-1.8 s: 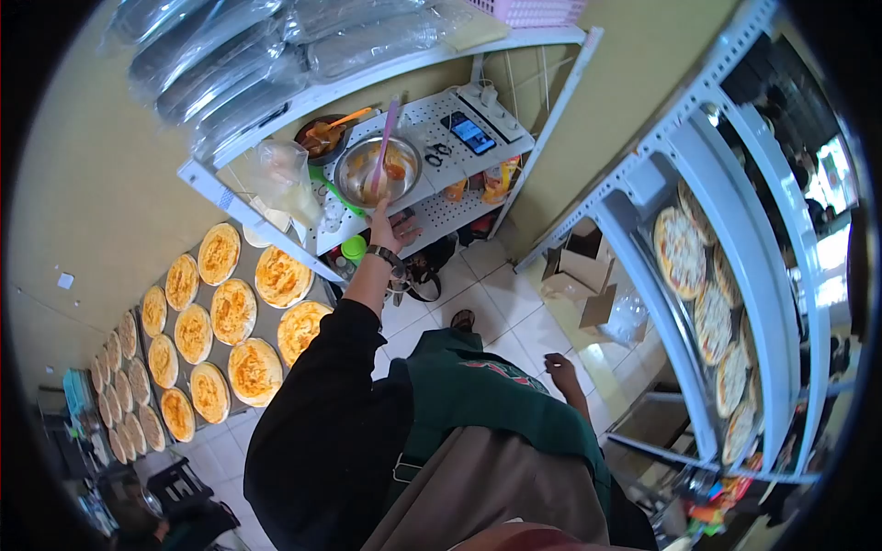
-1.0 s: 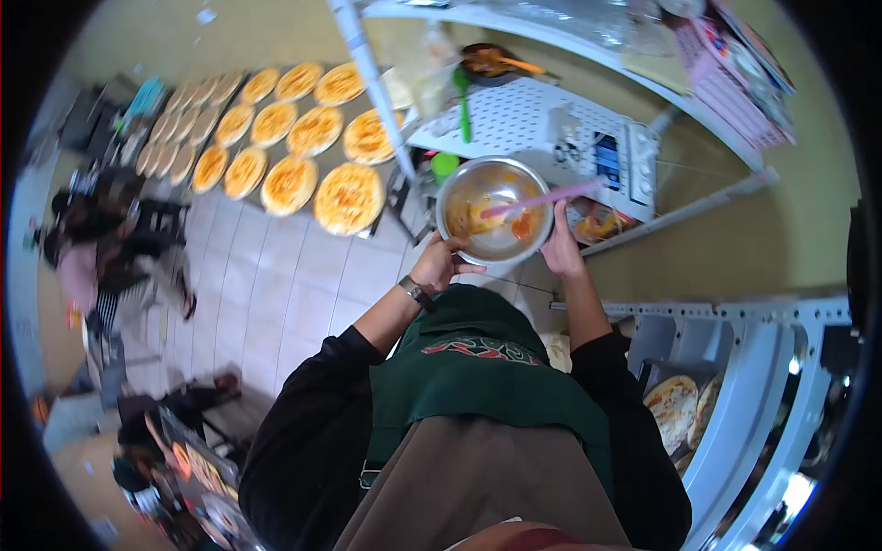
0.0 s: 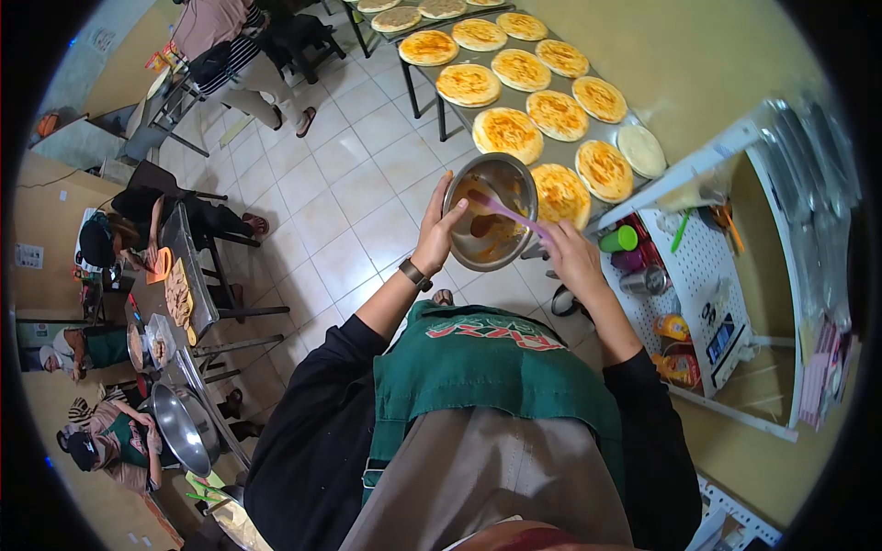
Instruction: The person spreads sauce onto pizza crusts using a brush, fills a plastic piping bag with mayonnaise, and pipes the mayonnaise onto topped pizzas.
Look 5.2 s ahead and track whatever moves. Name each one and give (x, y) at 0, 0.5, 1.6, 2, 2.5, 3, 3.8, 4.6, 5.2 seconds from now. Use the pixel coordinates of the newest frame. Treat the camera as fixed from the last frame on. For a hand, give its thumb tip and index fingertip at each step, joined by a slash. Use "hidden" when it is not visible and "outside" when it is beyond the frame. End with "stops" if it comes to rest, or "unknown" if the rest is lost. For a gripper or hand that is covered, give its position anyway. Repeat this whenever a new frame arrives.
stainless steel sauce bowl: (489, 211) (440, 91) (543, 18) (565, 34) (556, 51) (533, 46) (524, 47) stops
pink-handled sauce spatula: (507, 214) (487, 144) (527, 108) (542, 107) (652, 200) (636, 188) (625, 194) (610, 188) (623, 187)
left hand: (463, 201)/(452, 176) (423, 89)/(413, 66) (536, 11)/(541, 2) (558, 16)/(561, 24) (543, 30)/(547, 39) (517, 24)/(520, 34) (507, 25)/(511, 35) stops
right hand: (547, 246)/(546, 227) (525, 134)/(508, 113) (539, 69)/(538, 71) (556, 70)/(551, 70) (644, 166)/(651, 170) (627, 159)/(636, 159) (620, 165)/(631, 160) (606, 155)/(617, 153) (621, 151)/(627, 152)

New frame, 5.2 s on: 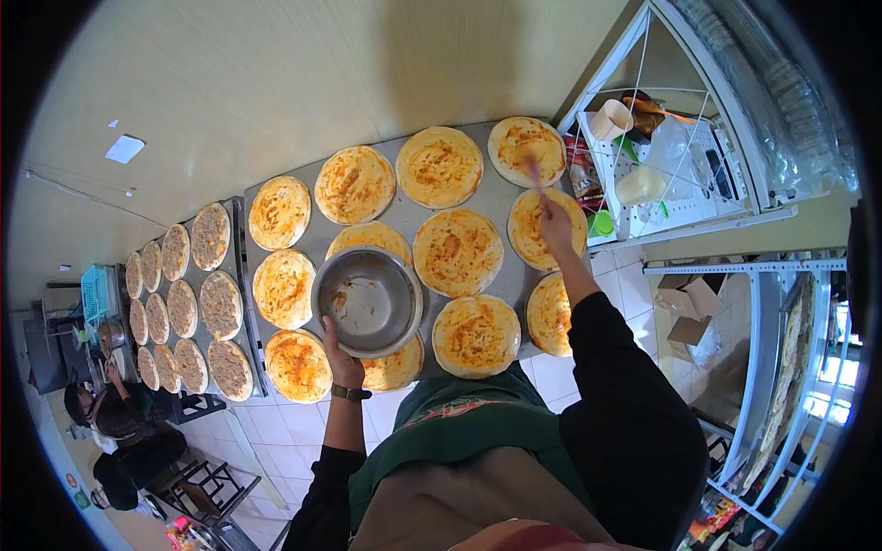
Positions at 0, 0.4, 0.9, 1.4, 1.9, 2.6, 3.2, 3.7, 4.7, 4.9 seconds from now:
pink-handled sauce spatula: (536, 183) (525, 182) (570, 180) (555, 198) (548, 182) (548, 201) (543, 198) (522, 153) (554, 143) (566, 162)
right hand: (547, 207)/(547, 195) (546, 214)/(540, 192) (583, 217)/(582, 193) (568, 228)/(572, 209) (558, 216)/(557, 201) (552, 237)/(555, 221) (544, 235)/(545, 220) (535, 176)/(534, 164) (569, 172)/(564, 153) (572, 188)/(572, 173)

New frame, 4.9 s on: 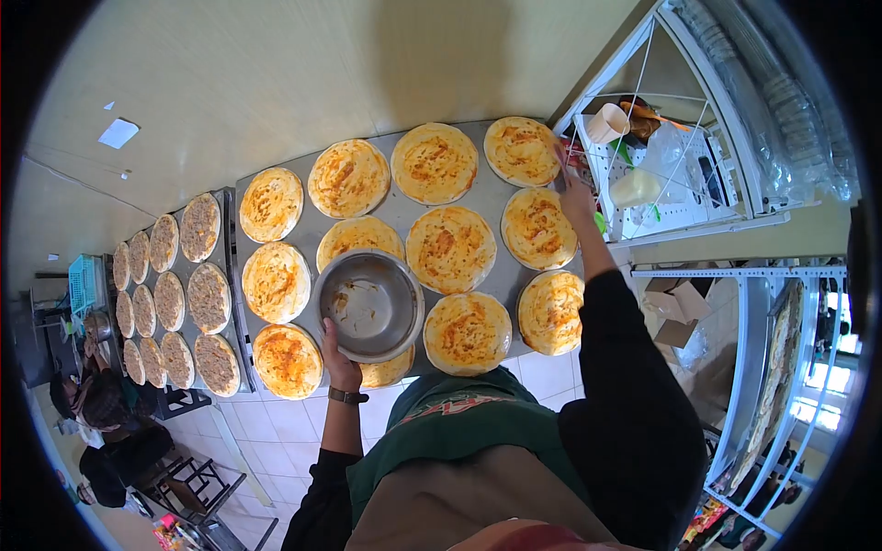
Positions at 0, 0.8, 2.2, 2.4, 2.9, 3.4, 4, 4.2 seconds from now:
stainless steel sauce bowl: (368, 306) (352, 309) (318, 347) (318, 354) (307, 368) (301, 377) (313, 372) (338, 374)
pink-handled sauce spatula: (562, 163) (522, 193) (517, 208) (505, 211) (553, 248) (478, 205) (480, 281) (462, 316)
left hand: (325, 323)/(334, 307) (314, 325)/(325, 308) (285, 358)/(295, 337) (284, 364)/(294, 344) (276, 374)/(285, 353) (272, 383)/(280, 361) (280, 374)/(289, 352) (297, 369)/(306, 345)
right hand: (567, 188)/(568, 174) (537, 224)/(535, 208) (521, 232)/(525, 222) (516, 233)/(518, 223) (549, 278)/(551, 269) (486, 236)/(485, 228) (495, 308)/(495, 301) (493, 350)/(493, 344)

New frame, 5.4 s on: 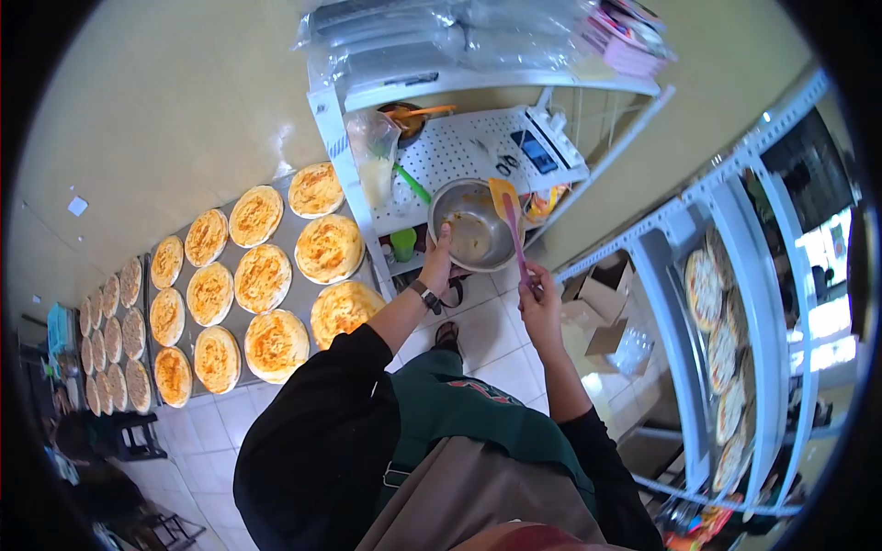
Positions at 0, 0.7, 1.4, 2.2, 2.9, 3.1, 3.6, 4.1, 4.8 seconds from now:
stainless steel sauce bowl: (475, 226) (463, 151) (478, 168) hidden hidden hidden hidden hidden hidden
pink-handled sauce spatula: (513, 227) (458, 141) hidden hidden hidden hidden hidden hidden hidden
left hand: (445, 225)/(451, 226) (457, 169)/(425, 174) (451, 408)/(440, 411) (346, 519)/(346, 519) (273, 533)/(280, 533) (247, 529)/(255, 530) (159, 531)/(164, 533) (130, 530)/(133, 532) unknown
right hand: (522, 288)/(526, 268) (473, 173)/(467, 154) (451, 200)/(443, 189) (268, 460)/(265, 461) (157, 515)/(159, 517) (141, 494)/(143, 495) (111, 478)/(112, 478) unknown

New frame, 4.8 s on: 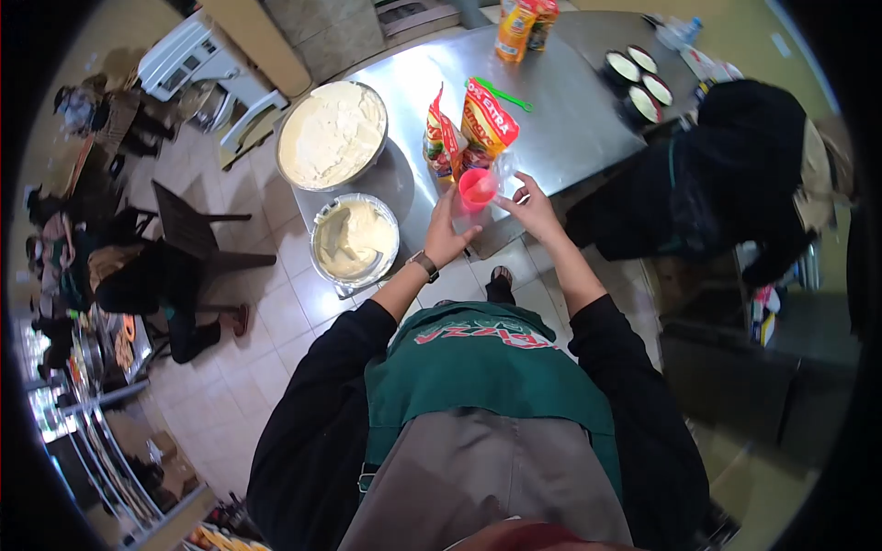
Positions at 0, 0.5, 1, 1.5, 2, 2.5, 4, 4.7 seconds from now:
clear plastic piping bag: (493, 176) (485, 159) (478, 162) (475, 189) (494, 191) (502, 189) (487, 213) (486, 216)
left hand: (479, 228)/(455, 184) (497, 197)/(453, 167) (496, 174)/(464, 155) (473, 183)/(456, 173) (498, 203)/(476, 179) (494, 213)/(478, 194) (480, 219)/(451, 202) (473, 201)/(471, 195)
right hand: (500, 199)/(515, 176) (500, 166)/(494, 161) (503, 171)/(504, 162) (504, 196)/(506, 188) (505, 179)/(494, 175) (505, 161)/(495, 166) (497, 187)/(496, 175) (496, 185)/(491, 185)

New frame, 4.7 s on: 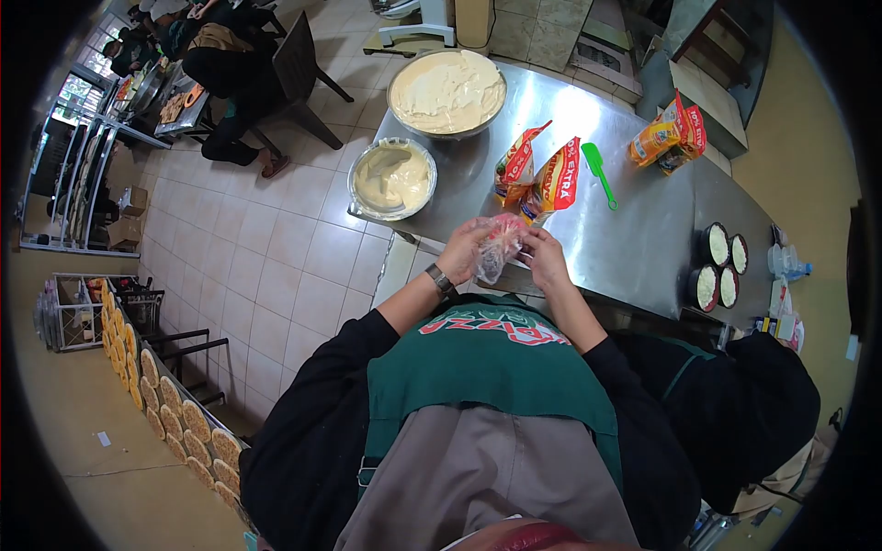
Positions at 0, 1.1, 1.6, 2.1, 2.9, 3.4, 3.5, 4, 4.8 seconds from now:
pink plastic cup: (507, 231) (503, 242) (491, 229) (495, 227) (486, 219) stops
clear plastic piping bag: (498, 248) (499, 241) (482, 229) (480, 230) (467, 217) stops
yellow and red Mamayo mayonnaise pouch: (554, 182) (554, 182) (554, 182) (554, 182) (554, 182) (554, 182) (554, 182) (557, 183) (596, 235)
left hand: (493, 226)/(497, 221) (470, 218)/(478, 224) (448, 210)/(464, 210) (447, 213)/(466, 215) (222, 197)/(163, 182) (237, 254)/(201, 203) (301, 282)/(290, 235) (460, 284)/(460, 243) (583, 293)/(586, 239)
right hand: (524, 232)/(521, 229) (525, 233)/(512, 229) (521, 222)/(509, 215) (522, 225)/(510, 221) (513, 225)/(497, 236) (507, 221)/(503, 228) (526, 232)/(523, 237) (543, 219)/(580, 191) (621, 199)/(610, 201)

